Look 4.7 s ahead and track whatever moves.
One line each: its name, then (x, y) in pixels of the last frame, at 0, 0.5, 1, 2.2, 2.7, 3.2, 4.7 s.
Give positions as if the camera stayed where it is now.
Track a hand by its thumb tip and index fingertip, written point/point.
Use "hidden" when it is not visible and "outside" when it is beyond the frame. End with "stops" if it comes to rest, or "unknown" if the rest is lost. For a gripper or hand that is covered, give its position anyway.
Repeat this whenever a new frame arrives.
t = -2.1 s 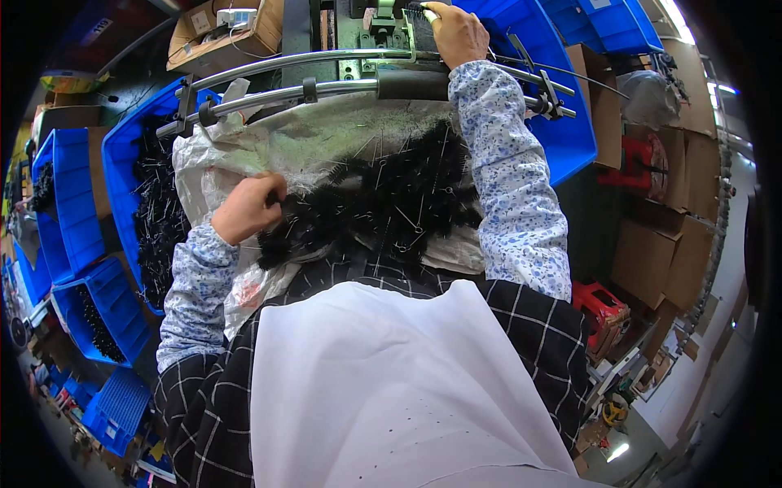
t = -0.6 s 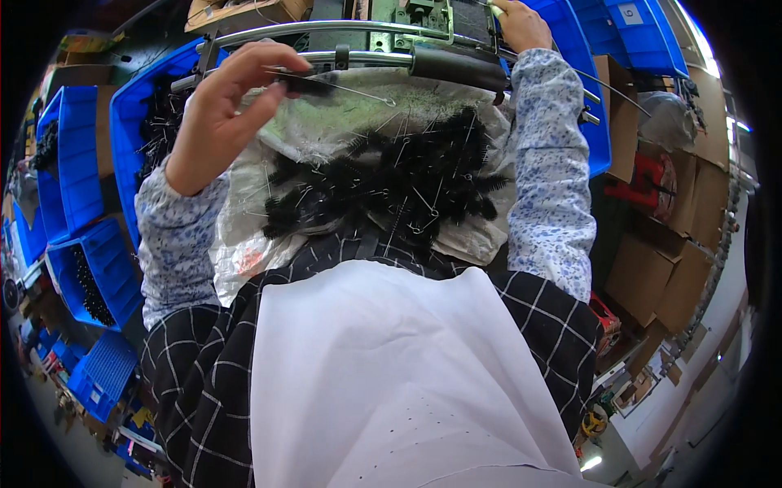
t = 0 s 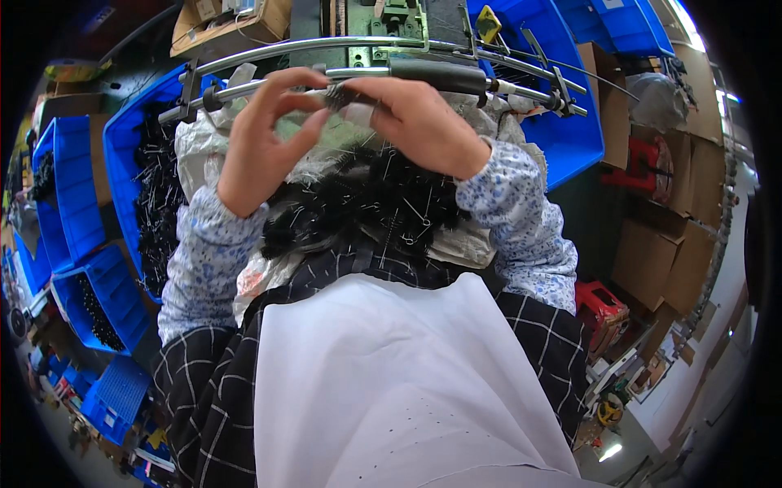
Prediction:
black wire-handled brush: (346, 96) (427, 5) (425, 2) (445, 2) hidden hidden hidden
black wire-handled brush: hidden (289, 196) (255, 167) (259, 98) (351, 82) (424, 4) (405, 3)
black wire-handled brush: hidden hidden hidden hidden hidden (279, 186) (250, 179)
left hand: (321, 114)/(318, 93) (276, 207)/(278, 184) (266, 178)/(263, 156) (248, 112)/(247, 85) (331, 102)/(330, 77) (268, 193)/(264, 170) (235, 172)/(232, 170)
right hand: (353, 112)/(342, 89) (435, 7)/outside (433, 8)/outside (465, 0)/outside (404, 75)/(394, 52) (445, 9)/(444, 3) (422, 9)/(423, 2)

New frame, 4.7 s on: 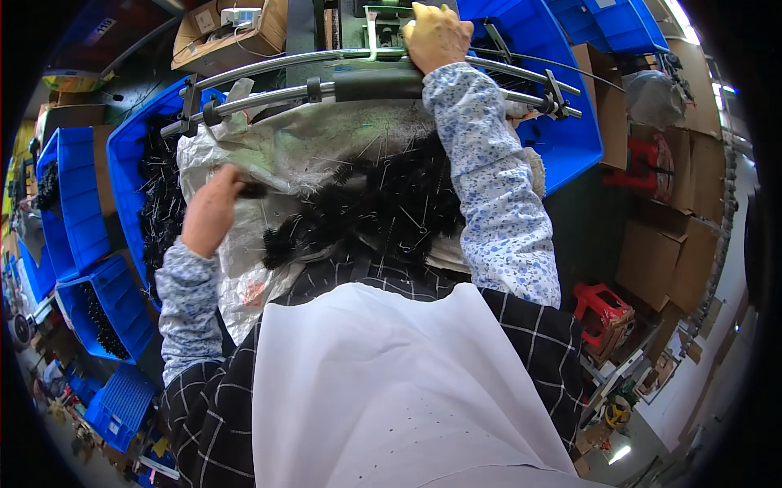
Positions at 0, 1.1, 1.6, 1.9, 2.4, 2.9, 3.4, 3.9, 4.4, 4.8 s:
black wire-handled brush: (252, 190) (391, 37) (416, 13) (415, 11) (405, 10) (420, 9) (524, 42) hidden hidden hidden
black wire-handled brush: hidden hidden (283, 242) (285, 241) (228, 195) (229, 160) (287, 119) (307, 141) (420, 10) (413, 7)
left hand: (237, 183)/(234, 181) (297, 188)/(281, 147) (280, 261)/(276, 230) (282, 258)/(281, 241) (238, 193)/(226, 168) (240, 164)/(246, 135) (269, 148)/(262, 131) (306, 158)/(308, 120) (272, 249)/(259, 225) (280, 244)/(271, 218)
right hand: (414, 19)/(415, 12) (404, 52)/(402, 33) (429, 20)/(429, 12) (425, 14)/(422, 4) (421, 25)/(425, 11) (441, 25)/(445, 13) (524, 12)/(525, 1) (325, 156)/(313, 133) (437, 15)/(433, 8) (426, 13)/(422, 2)

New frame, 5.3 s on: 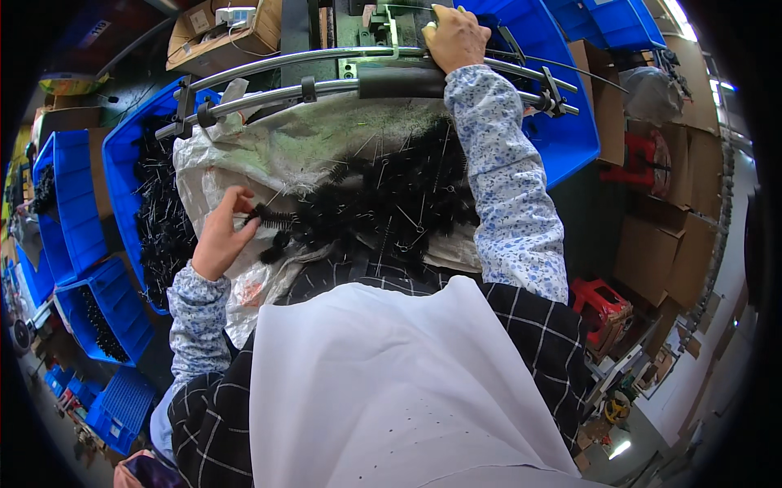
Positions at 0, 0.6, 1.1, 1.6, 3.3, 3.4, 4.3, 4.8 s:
black wire-handled brush: (409, 7) (419, 8) (517, 8) hidden hidden hidden hidden hidden
black wire-handled brush: (275, 220) (224, 174) (289, 143) (412, 8) (417, 6) (417, 7) hidden hidden
black wire-handled brush: hidden (277, 220) (277, 220) (277, 220) (231, 154) (234, 153) (387, 31) (305, 177)
left hand: (255, 222)/(249, 194) (227, 183)/(222, 164) (278, 159)/(274, 124) (260, 206)/(267, 172) (227, 175)/(218, 143) (228, 176)/(218, 145) (271, 173)/(254, 134) (305, 194)/(293, 177)
right hand: (429, 24)/(435, 9) (439, 23)/(442, 9) (521, 14)/outside (427, 13)/(424, 7) (438, 21)/(444, 8) (438, 19)/(443, 10) (399, 59)/(398, 47) (329, 185)/(311, 162)

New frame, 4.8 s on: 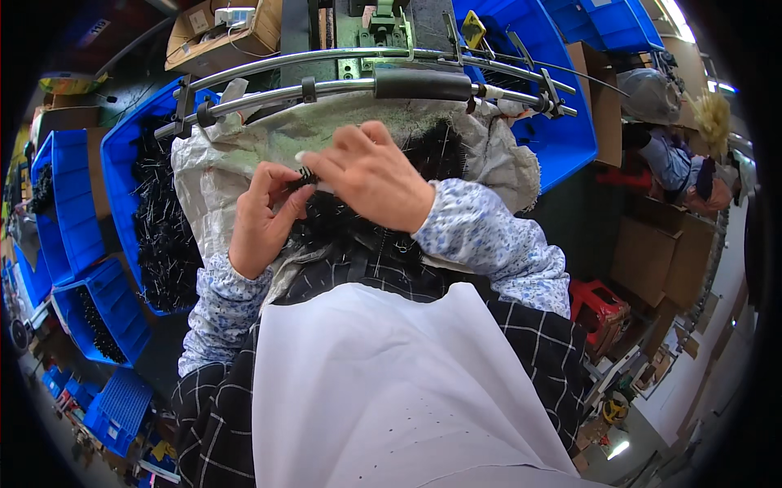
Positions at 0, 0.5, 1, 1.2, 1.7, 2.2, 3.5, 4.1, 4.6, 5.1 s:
black wire-handled brush: (305, 177) (418, 13) (408, 11) (408, 11) (391, 12) (422, 9) hidden hidden hidden hidden
black wire-handled brush: (276, 245) (280, 242) (261, 225) (259, 207) (229, 180) (236, 159) (413, 12) (416, 7) (380, 10) (436, 11)
black wire-handled brush: hidden hidden hidden hidden (251, 192) (251, 192) hidden (215, 184) (241, 149) (244, 139)
left hand: (304, 194)/(293, 177) (286, 264)/(282, 232) (274, 235)/(270, 219) (268, 211)/(266, 197) (225, 163)/(234, 153) (228, 175)/(237, 144) (246, 204)/(254, 184) (213, 195)/(214, 174) (224, 157)/(236, 135) (248, 149)/(246, 123)
right hand: (329, 185)/(312, 162) (428, 17)/(428, 16) (423, 13)/(419, 9) (426, 17)/outside (411, 21)/(413, 11) (441, 24)/(444, 11) (429, 15)/(424, 8) (437, 27)/(446, 10) (398, 21)/(400, 17) (455, 14)/(457, 11)

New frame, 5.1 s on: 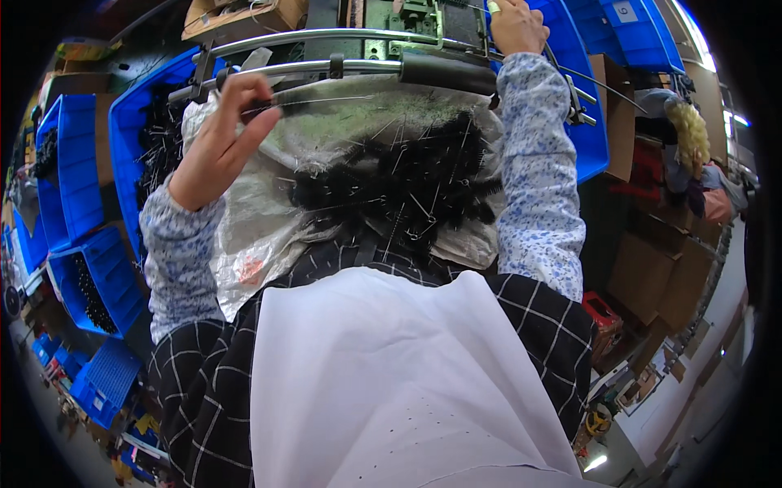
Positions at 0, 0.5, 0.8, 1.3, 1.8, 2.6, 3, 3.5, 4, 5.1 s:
black wire-handled brush: (265, 107) (356, 97) (431, 14) (441, 2) (450, 1) outside (547, 48) hidden hidden hidden
black wire-handled brush: hidden hidden hidden (289, 194) (242, 145) (264, 121) (345, 99) (449, 4) (444, 4) (417, 1)
black wire-handled brush: hidden hidden hidden hidden hidden hidden hidden hidden (297, 180) (280, 103)
left hand: (269, 117)/(270, 91) (359, 112)/(364, 87) (304, 153)/(305, 114) (281, 203)/(284, 189) (217, 166)/(220, 143) (237, 138)/(239, 112) (316, 113)/(325, 91) (292, 173)/(304, 144) (297, 193)/(303, 168) (267, 113)/(271, 81)
right hand: (488, 12)/(489, 9) (399, 97)/(396, 76) (443, 30)/(443, 15) (458, 10)/(457, 2) (468, 20)/(475, 7) (474, 14)/(477, 7) (553, 21)/(555, 10) (457, 18)/(456, 4) (455, 8)/(451, 2) (438, 10)/(440, 4)

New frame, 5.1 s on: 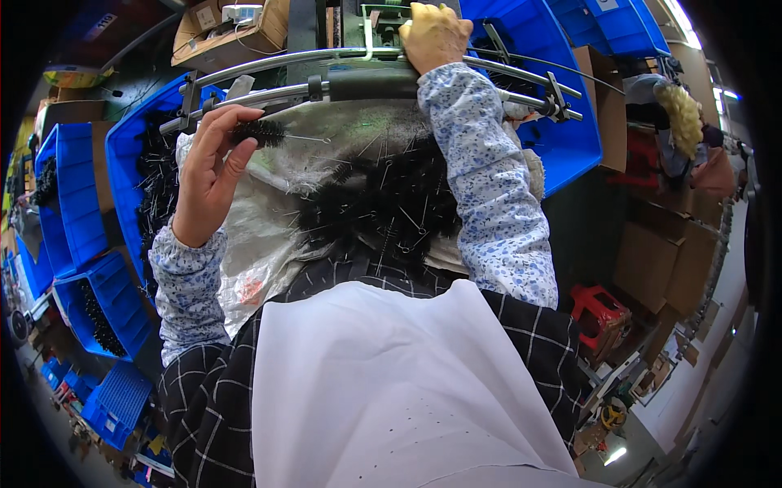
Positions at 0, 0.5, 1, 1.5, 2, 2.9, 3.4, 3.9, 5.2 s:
black wire-handled brush: (391, 13) (453, 17) hidden hidden hidden hidden hidden hidden hidden
black wire-handled brush: (262, 133) (310, 117) (348, 120) (422, 13) (423, 10) (427, 10) (526, 48) hidden hidden
black wire-handled brush: hidden hidden hidden (309, 218) (289, 196) (266, 147) (332, 128) (408, 22) (410, 11)
left hand: (250, 144)/(250, 112) (287, 139)/(288, 115) (330, 134)/(329, 109) (308, 228)/(314, 206) (281, 209)/(282, 187) (253, 165)/(250, 141) (317, 144)/(318, 120) (320, 179)/(327, 148) (285, 175)/(292, 146)
right hand: (412, 20)/(414, 14) (471, 14)/(472, 15) (356, 126)/(347, 109) (440, 18)/(436, 11) (435, 18)/outside (446, 27)/(452, 9) (524, 19)/(526, 8) (421, 44)/(417, 23) (429, 25)/(434, 12)

